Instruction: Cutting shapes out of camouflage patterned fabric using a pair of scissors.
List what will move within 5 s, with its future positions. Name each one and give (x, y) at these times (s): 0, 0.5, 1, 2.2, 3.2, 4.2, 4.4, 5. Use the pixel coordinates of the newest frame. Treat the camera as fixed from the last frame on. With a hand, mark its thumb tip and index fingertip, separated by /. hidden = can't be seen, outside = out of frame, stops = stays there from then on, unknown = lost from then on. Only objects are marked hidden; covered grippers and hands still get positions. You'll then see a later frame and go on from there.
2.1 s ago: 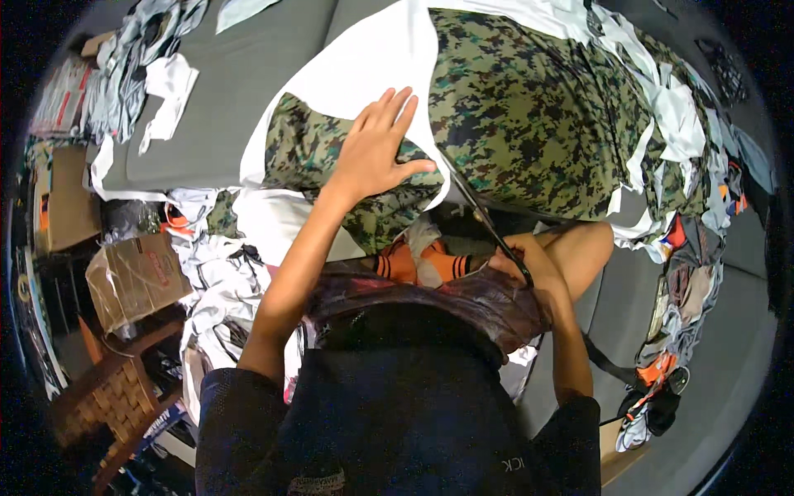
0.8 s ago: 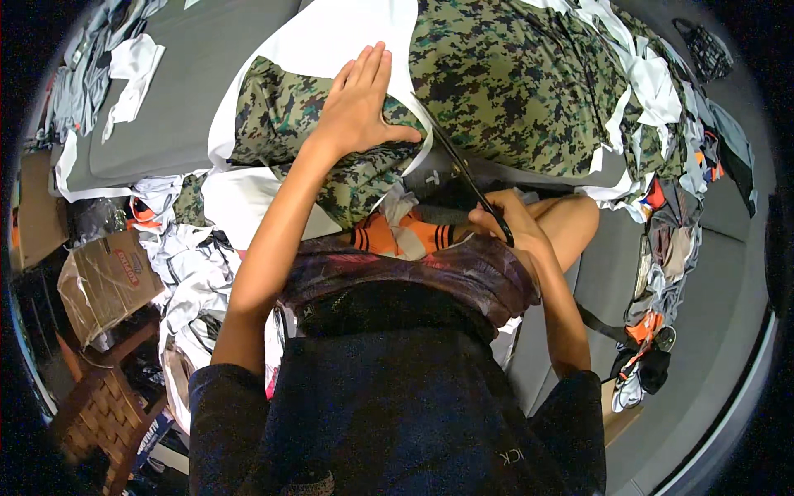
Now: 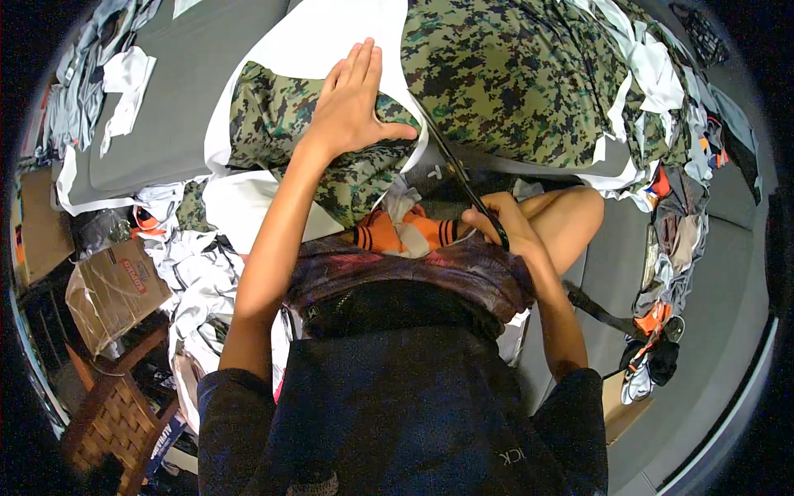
large black scissors: (458, 171) (455, 176) (452, 176) (441, 166) (437, 164) (428, 167) (446, 175) (595, 106)
right hand: (463, 217)/(476, 231) (459, 221)/(469, 237) (456, 223)/(473, 244) (437, 212)/(459, 239) (432, 204)/(452, 234) (421, 217)/(438, 240) (445, 231)/(442, 241) (581, 124)/(590, 129)

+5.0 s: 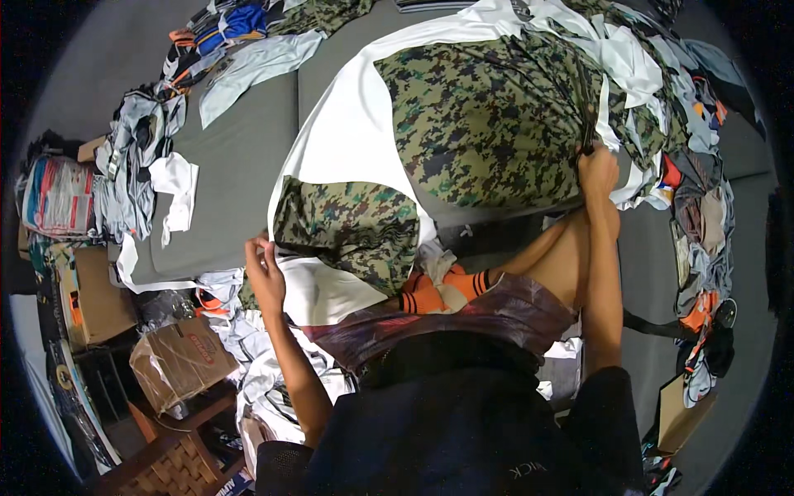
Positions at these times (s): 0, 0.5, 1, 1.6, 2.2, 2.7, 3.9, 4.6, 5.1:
large black scissors: (588, 124) (623, 134) (500, 255) (493, 238) (491, 239) (494, 237) (487, 236) (485, 230) (482, 231)
camouflage fabric with wide white border: (341, 192) (379, 211) (387, 200) (393, 205) stops
camouflage fabric panel: (490, 118) (518, 121) (518, 134) stops
left hand: (273, 245)/(271, 243) (314, 258)/(315, 254) (448, 183)/(428, 141) (432, 194)/(402, 138) unknown
right hand: (581, 148)/(591, 149) (606, 150)/(613, 159) (505, 299)/(511, 303) (495, 276)/(510, 292) (491, 275)/(511, 295) (496, 273)/(514, 294) (488, 276)/(501, 293) (483, 266)/(500, 287) (480, 267)/(498, 291)

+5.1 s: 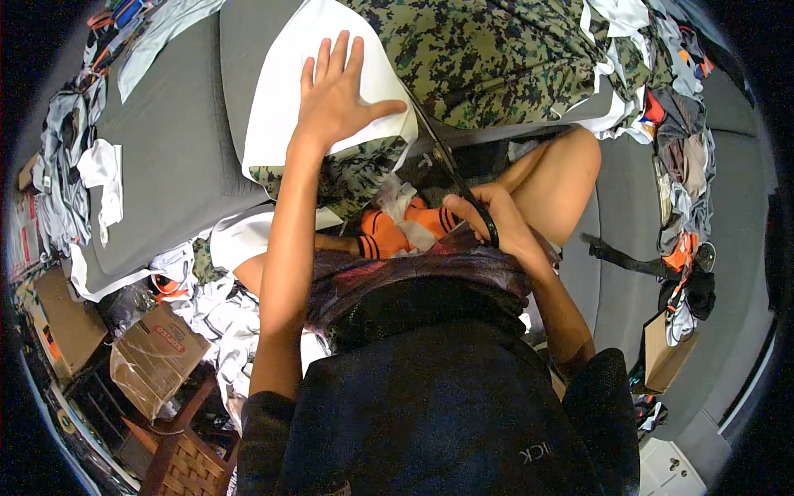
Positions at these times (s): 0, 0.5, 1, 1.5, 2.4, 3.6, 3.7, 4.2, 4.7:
large black scissors: (447, 160) (446, 162) (433, 150) (425, 146) (425, 147) (412, 129) stops
right hand: (448, 202)/(471, 228) (448, 208)/(468, 235) (430, 193)/(448, 220) (419, 186)/(444, 218) (417, 187)/(439, 217) (398, 161)/(427, 199) (398, 158)/(425, 198) (403, 157)/(432, 197) (404, 158)/(436, 194)

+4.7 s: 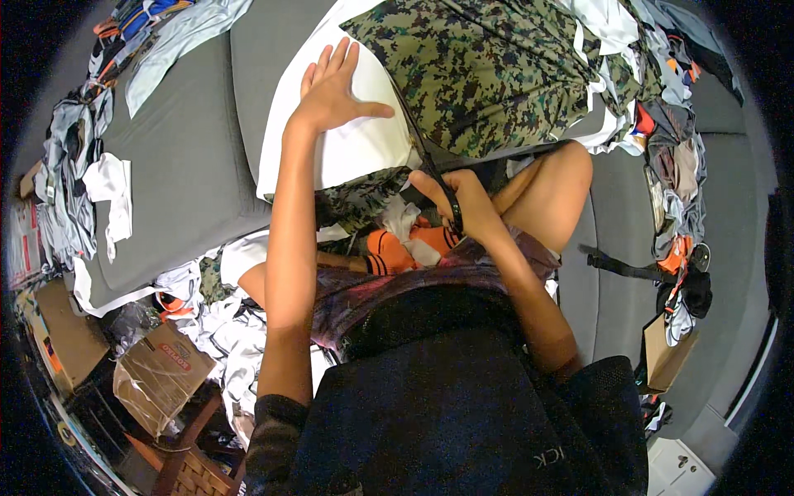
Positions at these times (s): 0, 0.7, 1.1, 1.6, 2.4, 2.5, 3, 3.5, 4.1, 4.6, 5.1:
large black scissors: (423, 153) (423, 152) (425, 141) (418, 122) (415, 124) (419, 122) (426, 119) (427, 120) (415, 90) stops
right hand: (413, 183)/(443, 216) (415, 181)/(446, 216) (426, 169)/(449, 207) (417, 146)/(445, 187) (413, 147)/(447, 184) (417, 145)/(448, 181) (424, 143)/(460, 176) (428, 142)/(464, 173) (420, 115)/(460, 142) (419, 112)/(459, 138) (425, 119)/(467, 144)

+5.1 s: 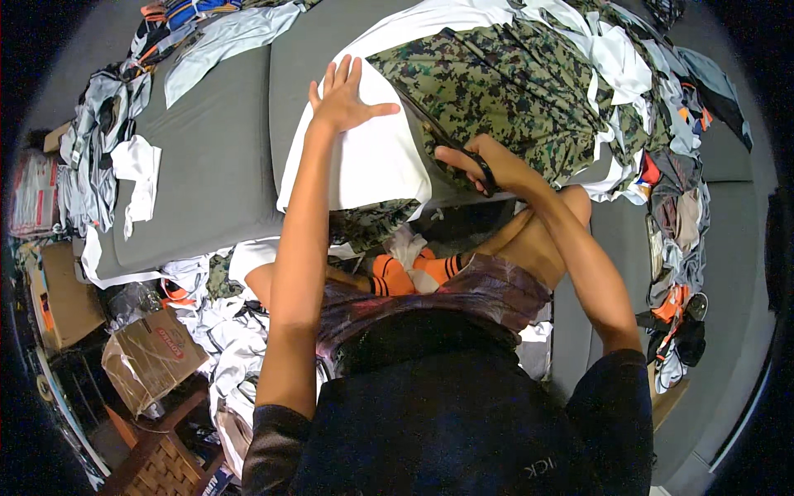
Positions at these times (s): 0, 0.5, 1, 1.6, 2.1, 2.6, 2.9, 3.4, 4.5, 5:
large black scissors: (438, 133) (423, 116) (423, 119) (407, 108) (404, 106) (404, 116) (392, 102) (379, 100) (368, 88) (373, 83)
right hand: (440, 158)/(476, 185) (432, 133)/(467, 164) (425, 140)/(463, 165) (414, 123)/(450, 153) (409, 122)/(441, 152) (406, 128)/(441, 157) (399, 112)/(428, 147) (385, 106)/(416, 141) (382, 87)/(409, 120) (384, 92)/(415, 118)

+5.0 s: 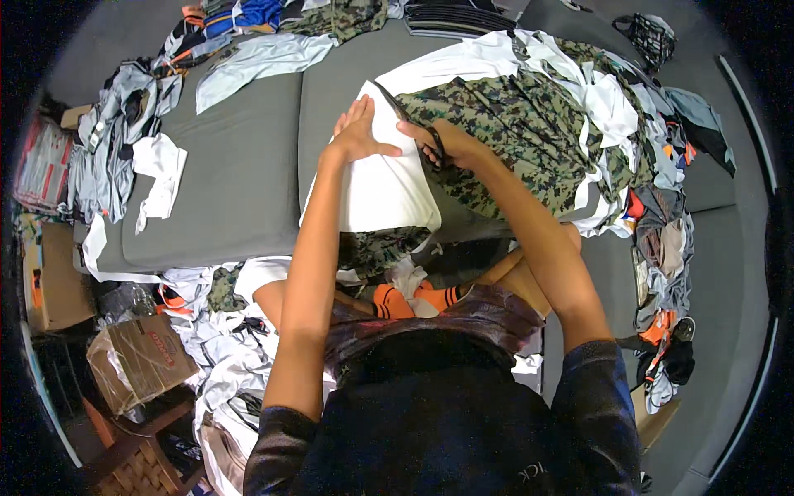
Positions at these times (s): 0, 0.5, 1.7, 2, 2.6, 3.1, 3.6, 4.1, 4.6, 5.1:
large black scissors: (407, 120) (504, 163) (516, 181) stops
camouflage fabric with wide white border: (375, 202) (369, 203) (370, 222) (440, 206) (364, 140) (357, 159) (371, 143) (369, 140) (365, 155) (299, 139)
camouflage fabric panel: (512, 131) (514, 134) (547, 148) stops
left hand: (400, 155)/(368, 101) (381, 164)/(345, 124) (365, 173)/(357, 162) (342, 261)/(340, 263) (288, 42)/(269, 48) (255, 178)/(239, 174) (264, 134)/(251, 120) (339, 237)/(340, 202) (375, 220)/(392, 185) (168, 160)/(165, 143)
right hand: (406, 130)/(430, 156) (497, 170)/(522, 184) (390, 176)/(386, 171) (556, 155)/(552, 147) outside (443, 149)/(450, 147) (456, 111)/(451, 87) (441, 225)/(438, 179) (424, 195)/(426, 171) (463, 92)/(470, 96)

